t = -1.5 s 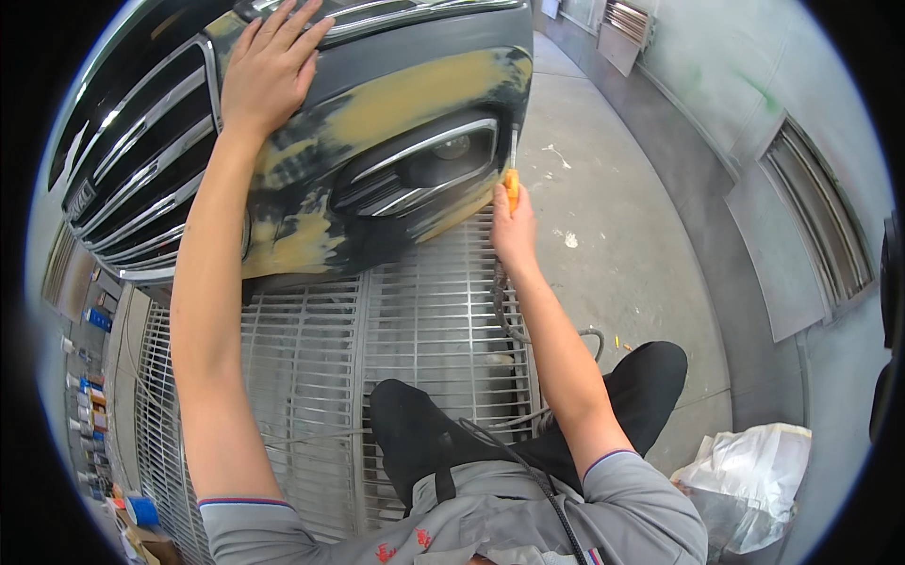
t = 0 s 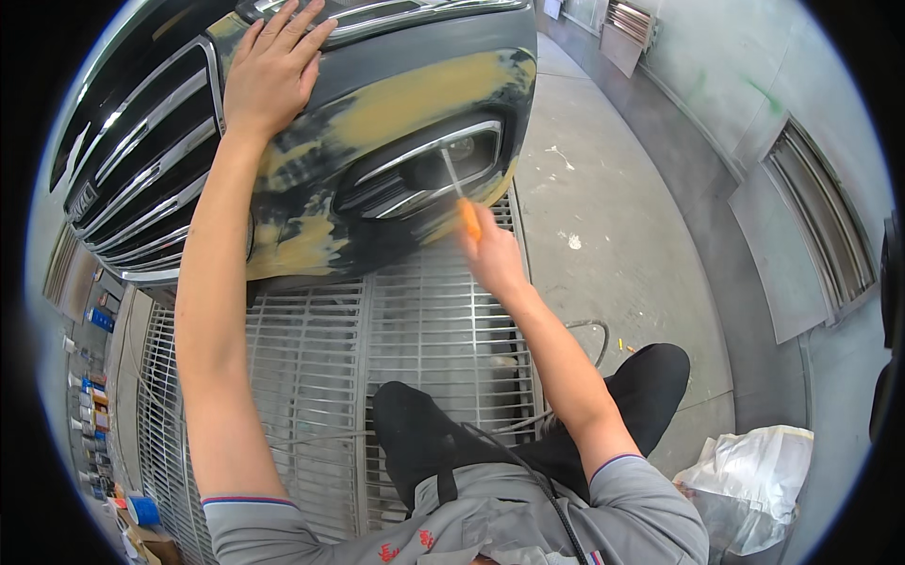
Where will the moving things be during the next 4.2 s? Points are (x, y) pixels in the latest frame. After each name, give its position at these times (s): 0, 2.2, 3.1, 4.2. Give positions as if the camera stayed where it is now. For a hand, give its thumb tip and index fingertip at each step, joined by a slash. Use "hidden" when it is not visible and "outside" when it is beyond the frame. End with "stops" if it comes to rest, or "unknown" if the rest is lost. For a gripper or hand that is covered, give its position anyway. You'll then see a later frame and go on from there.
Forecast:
orange air blow gun with metal nozzle: (468, 216) (541, 183) (528, 199) (543, 191)
right hand: (456, 226)/(472, 209) (527, 185)/(535, 173) (520, 200)/(528, 197) (535, 199)/(541, 191)

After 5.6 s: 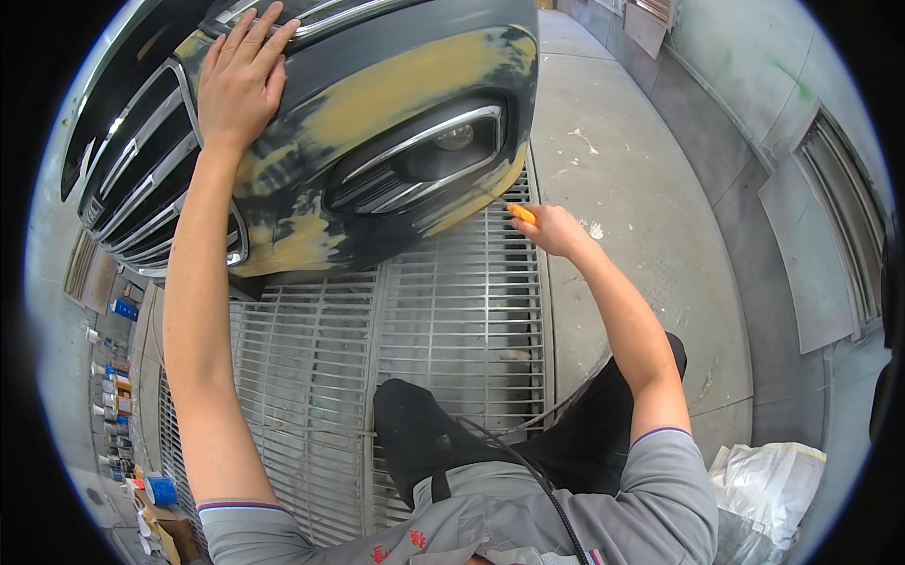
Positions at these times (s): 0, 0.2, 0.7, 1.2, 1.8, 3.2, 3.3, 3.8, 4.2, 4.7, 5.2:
orange air blow gun with metal nozzle: (520, 213) (524, 214) (540, 203) (540, 190) (528, 200) (398, 270) (402, 270) (415, 270) (426, 265) (434, 264) (434, 265)
right hand: (518, 214)/(524, 205) (522, 213)/(528, 203) (533, 205)/(544, 199) (532, 199)/(543, 195) (520, 211)/(528, 203) (391, 280)/(406, 262) (393, 281)/(408, 263) (406, 279)/(421, 257) (417, 275)/(433, 257) (425, 272)/(441, 258) (426, 271)/(441, 256)

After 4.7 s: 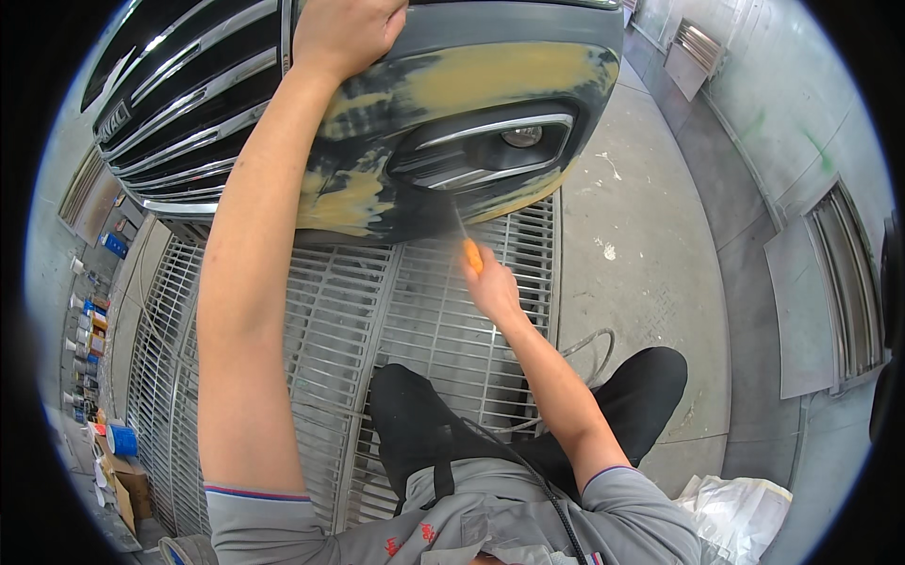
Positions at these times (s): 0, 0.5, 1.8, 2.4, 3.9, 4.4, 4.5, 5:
orange air blow gun with metal nozzle: (471, 253) (471, 253) (533, 231) (546, 221) (586, 189) (594, 190) (605, 186) (590, 181)
right hand: (462, 259)/(477, 248) (463, 258)/(477, 246) (524, 233)/(535, 231) (534, 225)/(547, 225) (575, 188)/(569, 194) (583, 191)/(573, 200) (588, 184)/(578, 187) (575, 180)/(565, 190)

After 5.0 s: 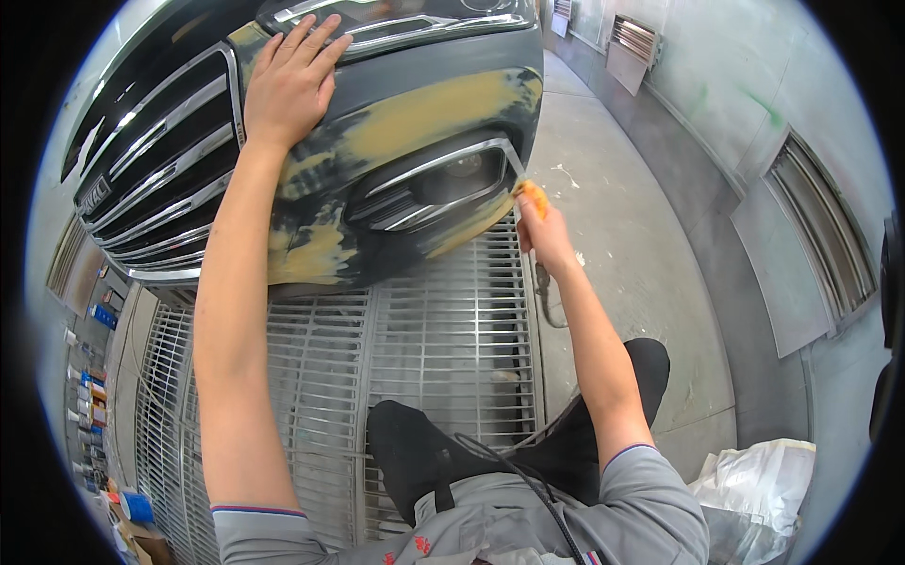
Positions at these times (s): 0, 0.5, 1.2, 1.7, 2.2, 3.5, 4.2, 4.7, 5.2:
orange air blow gun with metal nozzle: (533, 195) (483, 217) (443, 240) (420, 242) (400, 264) (393, 280) (414, 287) (430, 280) (425, 284)
right hand: (518, 196)/(512, 208) (470, 221)/(472, 218) (433, 256)/(443, 232) (405, 259)/(417, 240) (392, 272)/(405, 251) (381, 292)/(398, 278) (403, 294)/(421, 283) (420, 287)/(439, 276) (415, 292)/(427, 278)

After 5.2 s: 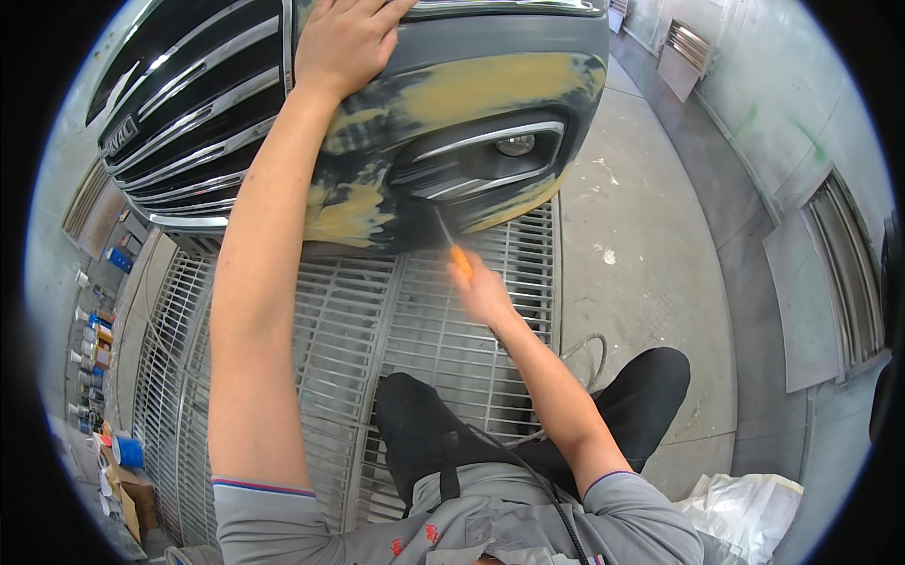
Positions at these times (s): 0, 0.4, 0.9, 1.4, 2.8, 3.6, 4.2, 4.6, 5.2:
orange air blow gun with metal nozzle: (460, 260) (445, 254) (439, 255) (480, 252) (549, 219) (574, 177) (583, 179) (579, 191) (569, 203)
right hand: (449, 267)/(462, 254) (434, 262)/(445, 251) (427, 260)/(441, 251) (469, 256)/(485, 251) (538, 217)/(544, 219) (565, 180)/(573, 171) (574, 181)/(579, 177) (571, 191)/(575, 193) (562, 203)/(568, 209)

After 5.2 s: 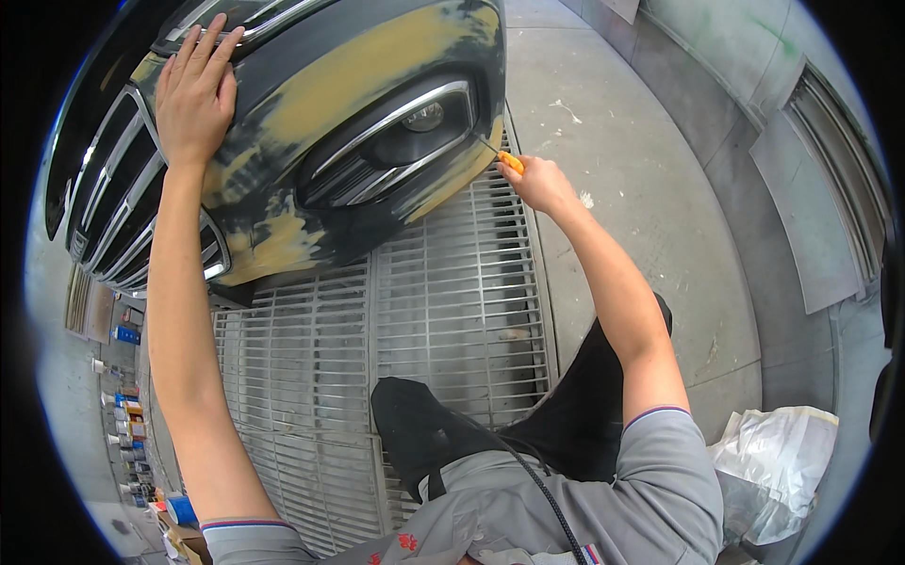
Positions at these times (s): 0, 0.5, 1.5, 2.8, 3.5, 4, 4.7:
orange air blow gun with metal nozzle: (509, 161) (512, 158) (474, 200) (427, 235) (400, 245) (380, 250) (371, 241)
right hand: (498, 163)/(511, 168) (501, 162)/(512, 163) (463, 209)/(472, 200) (418, 247)/(422, 229) (386, 258)/(391, 237) (367, 261)/(374, 237) (354, 253)/(368, 224)

